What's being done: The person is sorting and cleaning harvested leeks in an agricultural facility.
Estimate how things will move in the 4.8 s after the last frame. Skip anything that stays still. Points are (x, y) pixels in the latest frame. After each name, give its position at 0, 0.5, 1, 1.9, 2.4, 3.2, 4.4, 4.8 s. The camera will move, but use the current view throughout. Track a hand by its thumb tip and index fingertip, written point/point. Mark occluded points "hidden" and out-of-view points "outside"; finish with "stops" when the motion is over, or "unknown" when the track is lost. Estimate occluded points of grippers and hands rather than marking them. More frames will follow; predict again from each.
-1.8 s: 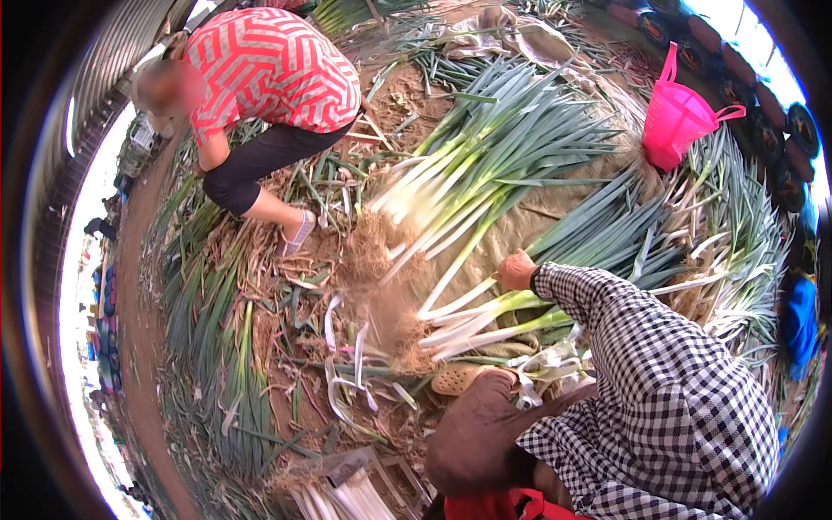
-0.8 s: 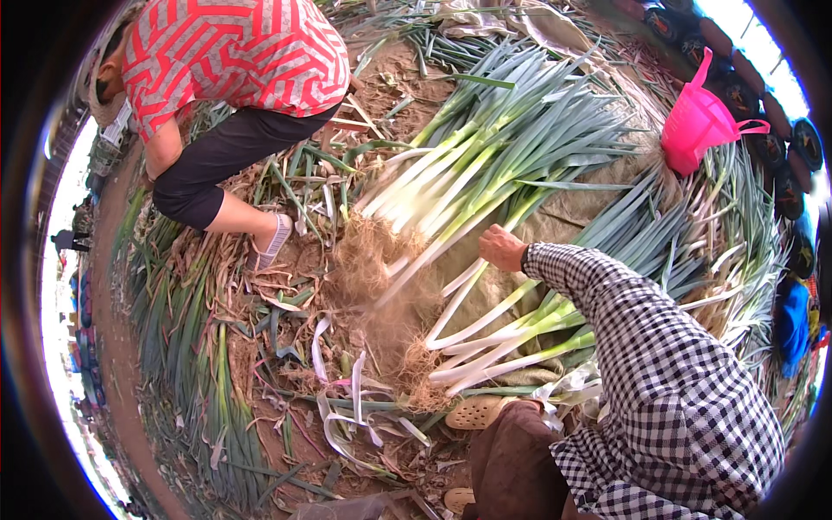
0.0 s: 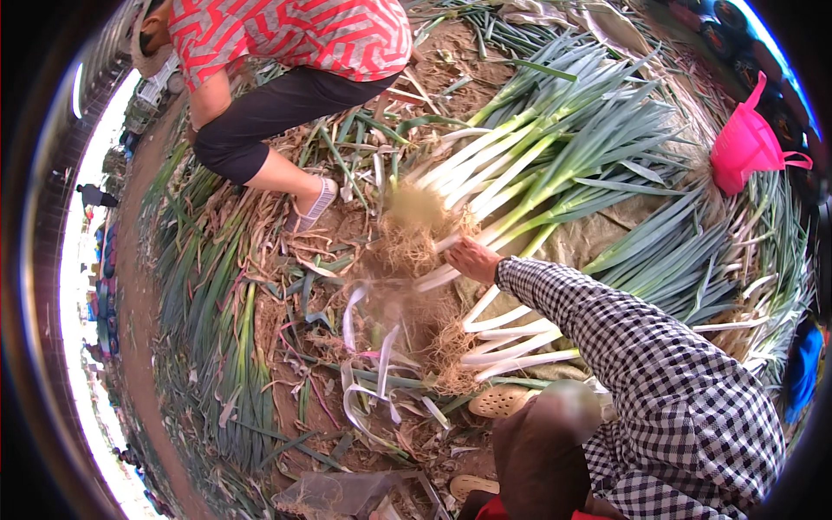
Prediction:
pair of trimmed leeks: (523, 224) (514, 228) hidden outside outside outside hidden hidden
right hand: (461, 263)/(456, 255) (472, 279)/(455, 266) unknown

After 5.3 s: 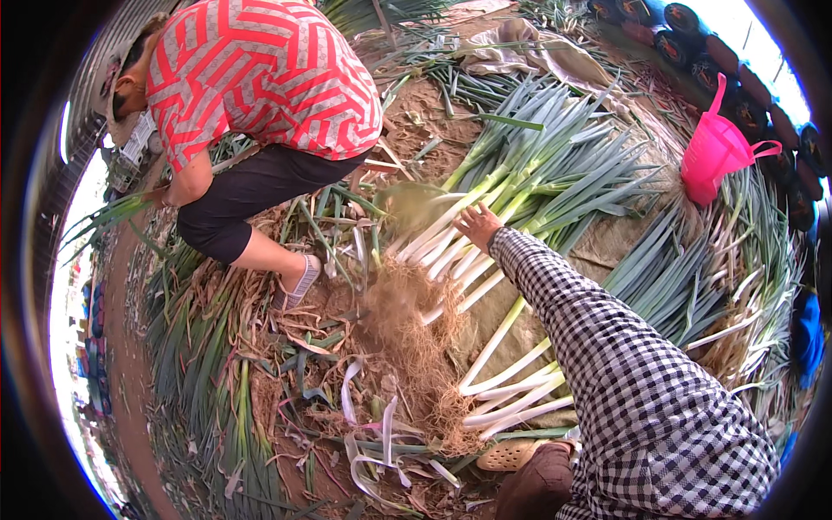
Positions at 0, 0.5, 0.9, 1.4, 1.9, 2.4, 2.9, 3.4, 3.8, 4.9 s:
bunch of three trimmed leeks: hidden hidden (572, 294) (572, 294) (572, 294) (572, 294) (572, 294) (572, 294) (556, 292) (556, 315)
right hand: (471, 237)/(457, 218) (487, 255)/(472, 240) (519, 316)/(509, 296) (526, 321)/(525, 316) (500, 278)/(491, 272) (556, 392)/(554, 385) (546, 336)/(546, 326) (540, 321)/(534, 314) (522, 312)/(517, 307) (522, 336)/(515, 328)

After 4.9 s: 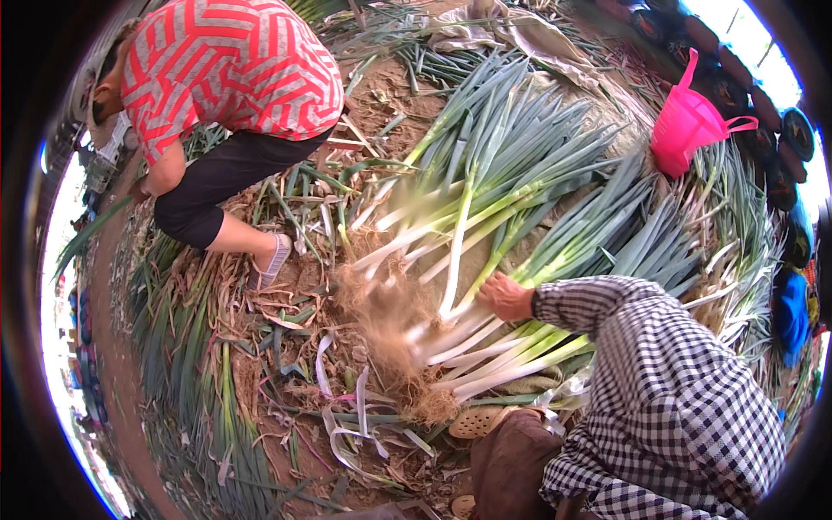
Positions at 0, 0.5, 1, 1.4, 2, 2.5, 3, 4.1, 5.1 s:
bunch of three trimmed leeks: (523, 279) (534, 315) hidden hidden outside outside outside outside hidden
right hand: (490, 301)/(483, 293) (474, 347)/(437, 331) unknown

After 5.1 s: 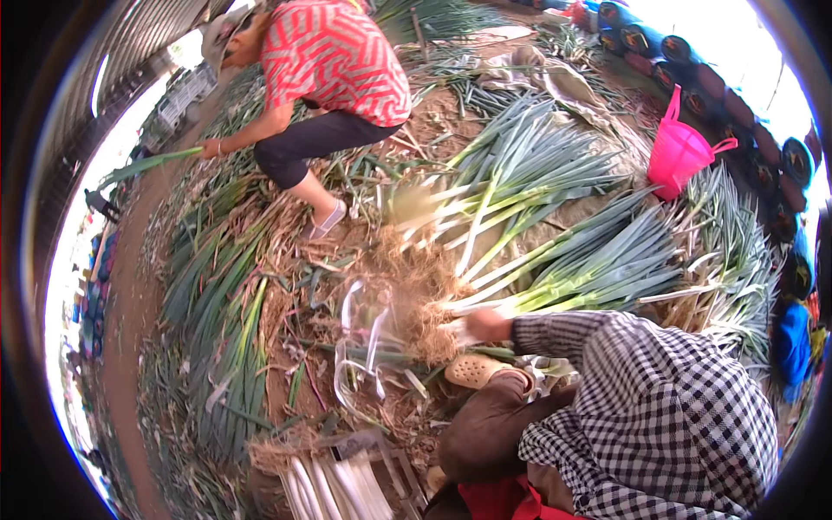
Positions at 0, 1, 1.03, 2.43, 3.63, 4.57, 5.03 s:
small bunch of trimmed leeks: (530, 260) (501, 235) (507, 244) (420, 185) outside outside outside
left hand: outside (315, 510)/(290, 509) (314, 508)/(290, 506) (255, 502)/(218, 502) outside outside outside
right hand: (467, 333)/(468, 332) (494, 281)/(495, 267) (497, 288)/(498, 274) (383, 209)/(374, 195) (309, 516)/(301, 510) (260, 467)/(251, 468) (263, 450)/(256, 447)

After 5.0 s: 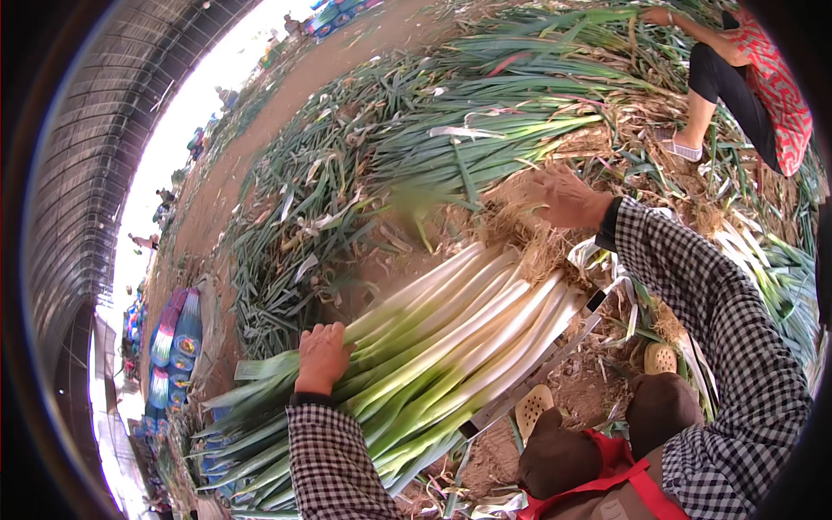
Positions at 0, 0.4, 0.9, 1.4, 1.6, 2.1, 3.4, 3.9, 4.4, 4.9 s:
single thick leek: (368, 325) (357, 335) (359, 338) (371, 330) (378, 332) (366, 351) (398, 324) (402, 317) (392, 326) (389, 331)
left hand: (351, 348)/(338, 339) (329, 365)/(316, 342) (327, 371)/(315, 349) (363, 352)/(344, 338) (362, 354)/(345, 346) (295, 403)/(297, 398) (388, 341)/(381, 325) (389, 334)/(386, 317) (378, 347)/(373, 333) (375, 361)/(369, 348)
right hand: (533, 204)/(528, 195) (470, 280)/(458, 268) (464, 259)/(460, 254) (471, 264)/(465, 253) (467, 269)/(466, 256) (467, 277)/(470, 266) (465, 275)/(465, 266) (487, 298)/(478, 284) (479, 267)/(482, 259) (477, 267)/(482, 263)

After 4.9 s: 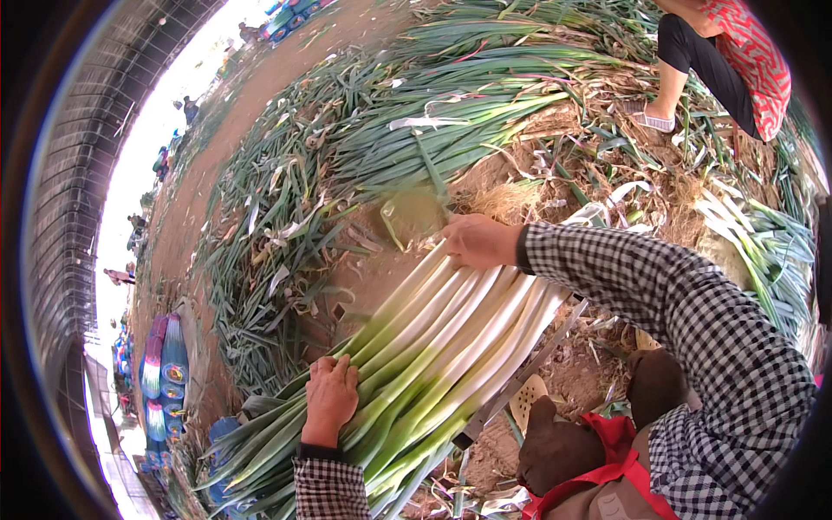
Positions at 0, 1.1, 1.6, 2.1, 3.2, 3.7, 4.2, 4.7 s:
handful of trimmed leeks: hidden hidden (749, 355) (739, 359) (722, 346) (727, 343) (727, 328) (736, 355)
left hand: (354, 371)/(346, 358) (380, 362)/(345, 344) (347, 360)/(326, 336) unknown
right hand: (448, 261)/(453, 256) (422, 310)/(416, 277) (622, 274)/(609, 267) (709, 336)/(706, 343) (700, 326)/(687, 325) (711, 326)/(695, 328) (702, 319)/(690, 323) (715, 327)/(706, 324)

